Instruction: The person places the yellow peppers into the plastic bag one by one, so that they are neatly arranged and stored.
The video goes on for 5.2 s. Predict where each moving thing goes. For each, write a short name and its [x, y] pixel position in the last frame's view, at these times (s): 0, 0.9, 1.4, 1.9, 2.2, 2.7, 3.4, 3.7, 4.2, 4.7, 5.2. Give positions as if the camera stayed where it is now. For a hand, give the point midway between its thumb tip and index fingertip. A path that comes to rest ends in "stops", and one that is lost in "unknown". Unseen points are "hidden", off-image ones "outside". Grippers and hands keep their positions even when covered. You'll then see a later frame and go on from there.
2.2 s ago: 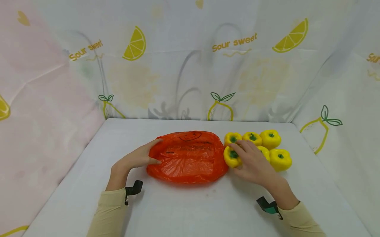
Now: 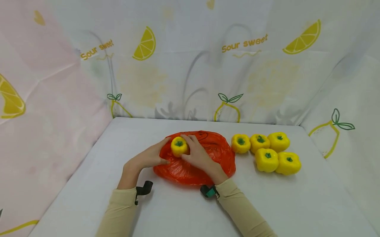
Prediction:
yellow bell pepper: [240, 144] [240, 144] [240, 144] [239, 144] [239, 144] [234, 136] [209, 142] [201, 147] [196, 147] stops
right hand: [177, 145] [207, 134] [228, 135] [231, 141] [231, 141] [228, 135] [205, 141] [196, 147] [189, 148] [193, 145] [209, 147]

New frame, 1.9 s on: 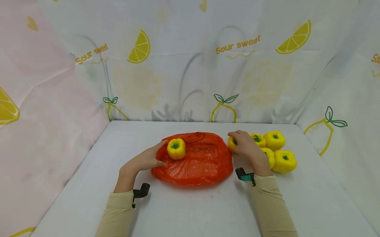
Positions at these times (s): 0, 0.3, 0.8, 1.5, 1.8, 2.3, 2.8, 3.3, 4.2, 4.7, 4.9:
yellow bell pepper: [236, 144] [235, 144] [230, 136] [205, 143] [198, 148] [194, 148] stops
right hand: [228, 142] [227, 141] [225, 135] [201, 142] [193, 148] [186, 149] [190, 146] [206, 147] [244, 146] [256, 156] [256, 157]

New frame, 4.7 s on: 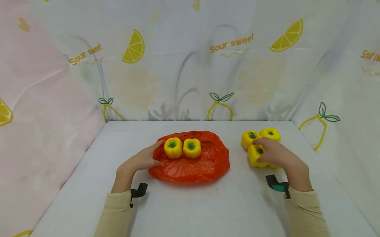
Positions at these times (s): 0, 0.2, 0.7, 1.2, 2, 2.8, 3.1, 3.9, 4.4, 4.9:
yellow bell pepper: [258, 156] [257, 156] [252, 155] [238, 145] [211, 146] stops
right hand: [252, 153] [252, 154] [246, 152] [233, 144] [206, 145] [206, 144] [214, 144] [251, 147] [267, 153] [270, 156]

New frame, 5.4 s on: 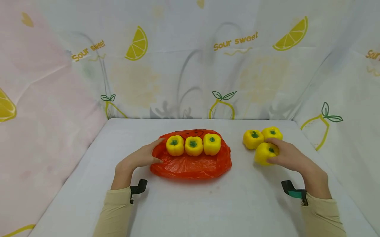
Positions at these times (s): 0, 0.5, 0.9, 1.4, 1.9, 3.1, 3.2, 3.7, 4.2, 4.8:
yellow bell pepper: [266, 153] [246, 154] [231, 152] [207, 158] [182, 163] [169, 160] stops
right hand: [262, 152] [243, 153] [227, 152] [202, 158] [177, 163] [168, 162] [169, 161] [185, 148] [225, 132] [245, 135]

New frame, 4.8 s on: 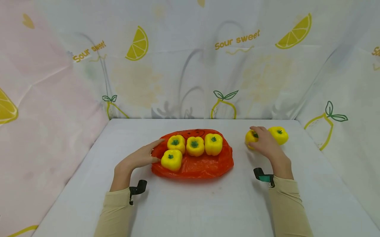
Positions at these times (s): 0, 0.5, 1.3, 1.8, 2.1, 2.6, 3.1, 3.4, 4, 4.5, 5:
yellow bell pepper: [253, 139] [250, 140] [240, 141] [215, 153] [200, 160] [192, 162] stops
right hand: [248, 135] [247, 138] [237, 140] [213, 152] [197, 161] [188, 165] [191, 157] [210, 145] [254, 128] [283, 130] [286, 133]

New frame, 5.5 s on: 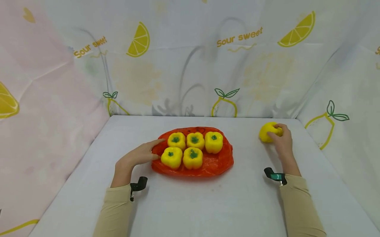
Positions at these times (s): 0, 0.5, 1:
yellow bell pepper: [270, 132] [258, 132] [241, 133]
right hand: [271, 128] [258, 128] [240, 131]

